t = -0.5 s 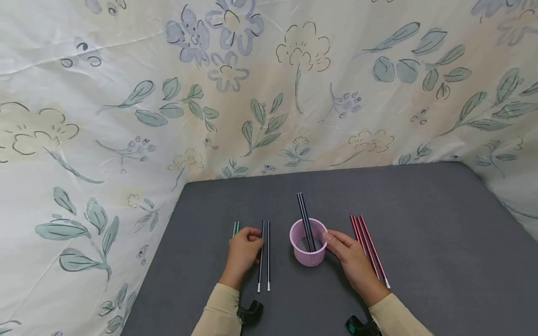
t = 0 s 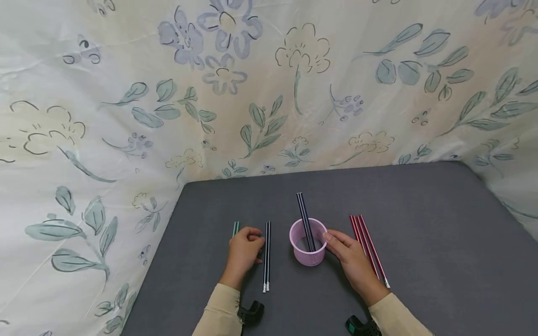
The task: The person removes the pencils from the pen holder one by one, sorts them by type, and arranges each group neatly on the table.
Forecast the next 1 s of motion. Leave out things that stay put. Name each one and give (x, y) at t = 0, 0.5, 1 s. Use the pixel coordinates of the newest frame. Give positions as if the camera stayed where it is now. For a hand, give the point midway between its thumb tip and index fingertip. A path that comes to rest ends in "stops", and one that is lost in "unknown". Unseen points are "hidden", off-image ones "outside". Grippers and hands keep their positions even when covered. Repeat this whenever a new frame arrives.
left hand: (264, 237) (266, 232) (272, 229)

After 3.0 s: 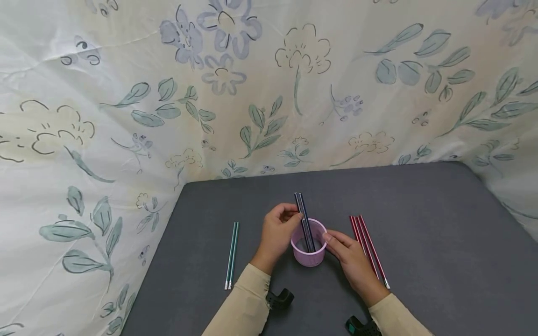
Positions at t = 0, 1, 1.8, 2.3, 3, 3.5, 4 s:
dark blue striped pencil: (302, 222) (294, 221) (288, 216) (282, 217) (276, 219) (270, 222) (264, 231)
left hand: (303, 213) (291, 207) (283, 202) (278, 201) (270, 199) (266, 205) (263, 214)

